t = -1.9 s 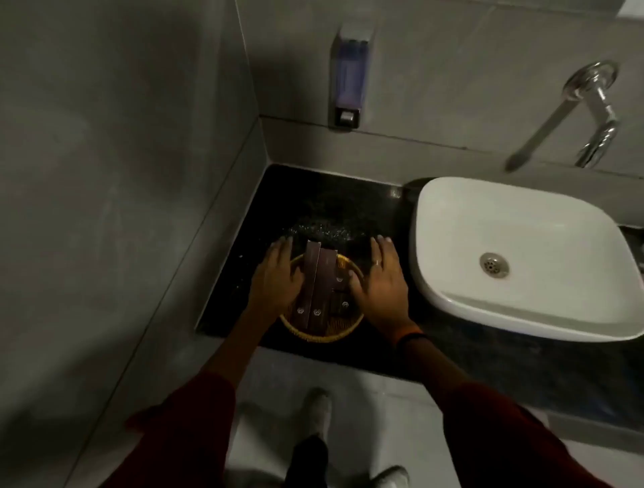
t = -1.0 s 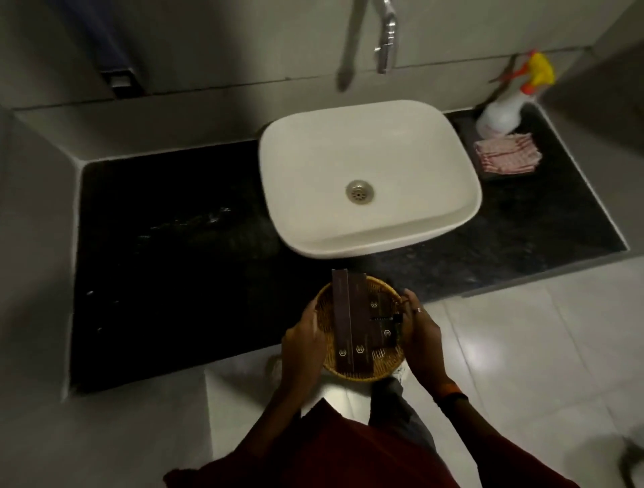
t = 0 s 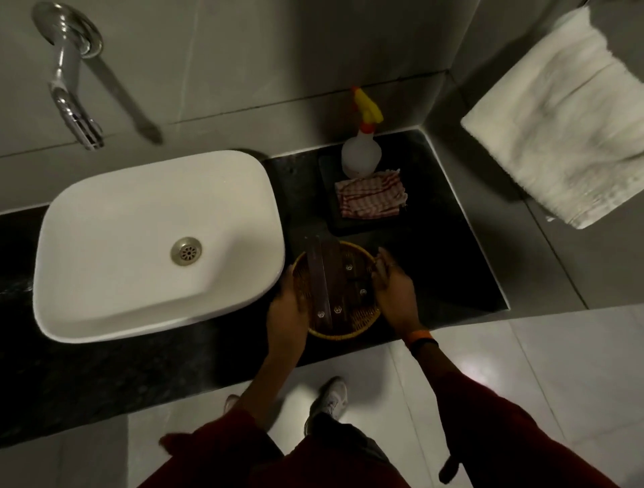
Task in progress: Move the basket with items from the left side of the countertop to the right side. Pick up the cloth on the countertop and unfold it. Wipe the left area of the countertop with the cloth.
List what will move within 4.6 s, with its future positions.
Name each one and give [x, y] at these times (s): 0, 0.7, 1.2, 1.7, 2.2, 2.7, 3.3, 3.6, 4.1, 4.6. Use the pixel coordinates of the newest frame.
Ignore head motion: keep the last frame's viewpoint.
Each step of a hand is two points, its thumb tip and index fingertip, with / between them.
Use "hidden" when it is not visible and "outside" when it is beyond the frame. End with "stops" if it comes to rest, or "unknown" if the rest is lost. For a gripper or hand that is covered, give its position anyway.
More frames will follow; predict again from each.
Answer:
red and white checked cloth: [371, 195] [370, 195] [363, 185] [174, 314] outside outside [53, 350] [57, 300] outside outside
left hand: [303, 298]/[289, 268] [362, 208]/[352, 183] [355, 193]/[350, 175] [153, 337]/[155, 290] outside outside outside outside outside [1, 299]/outside
right hand: [372, 270]/[380, 250] [380, 208]/[378, 185] [376, 192]/[376, 185] [186, 300]/[185, 290] outside outside [15, 361]/[58, 327] [21, 310]/[53, 280] outside [14, 365]/[36, 321]

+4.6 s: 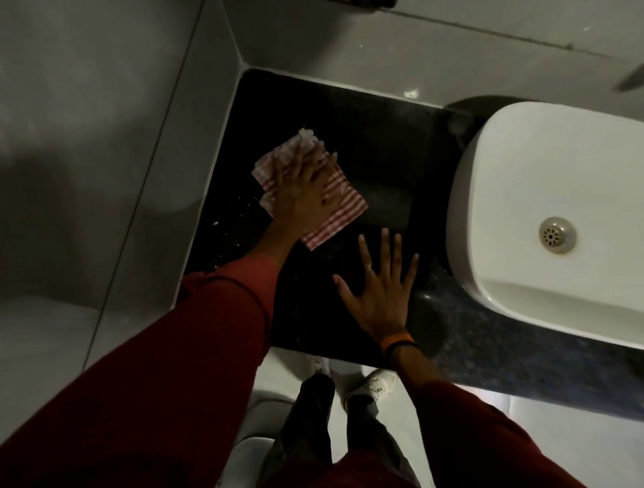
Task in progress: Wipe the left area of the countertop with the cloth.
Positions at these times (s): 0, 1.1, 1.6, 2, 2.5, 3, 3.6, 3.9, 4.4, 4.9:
red and white checked cloth: [309, 189] [248, 324] [336, 337] [380, 337] [394, 275] [300, 173] [339, 245] [339, 236] [340, 154] [342, 155]
left hand: [335, 195]/[328, 161] [229, 272]/[193, 266] [254, 257]/[237, 232] [278, 262]/[260, 235] [276, 266]/[252, 237] [278, 264]/[249, 234] [287, 269]/[251, 234] [289, 266]/[260, 231] [289, 265]/[262, 231] [345, 321]/[323, 281]
right hand: [340, 275]/[368, 238] [242, 362]/[241, 311] [349, 370]/[328, 351] [386, 310]/[374, 301] [360, 281]/[368, 258] [269, 191]/[269, 170] [327, 271]/[308, 251] [324, 258]/[313, 234] [328, 179]/[320, 154] [420, 361]/[440, 328]

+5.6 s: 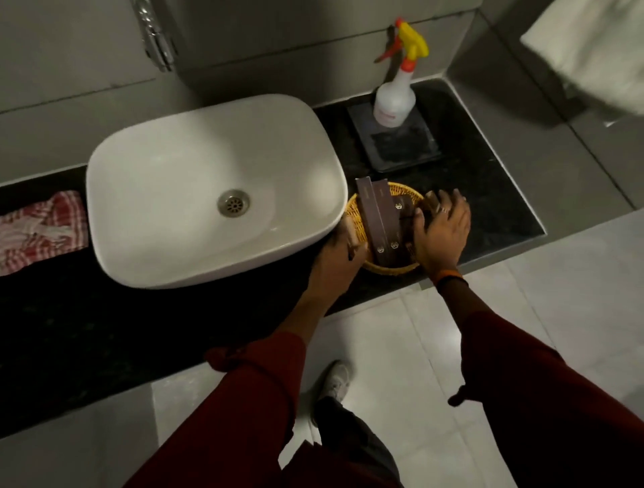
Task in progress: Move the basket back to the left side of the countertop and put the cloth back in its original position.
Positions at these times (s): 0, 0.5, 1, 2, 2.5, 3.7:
round wicker basket with toiletry boxes: [388, 227] [373, 275] [178, 364] [85, 336] stops
red and white checked cloth: [40, 231] [40, 231] [40, 231] [37, 233] [39, 190] [398, 142]
left hand: [365, 244]/[343, 222] [334, 278]/[332, 278] [92, 396]/[101, 394] outside outside/[1, 186] [383, 136]/[371, 117]
right hand: [419, 212]/[442, 197] [424, 254]/[412, 258] [202, 346]/[197, 334] [44, 221]/[82, 206] [53, 175]/[61, 187] [421, 127]/[432, 107]

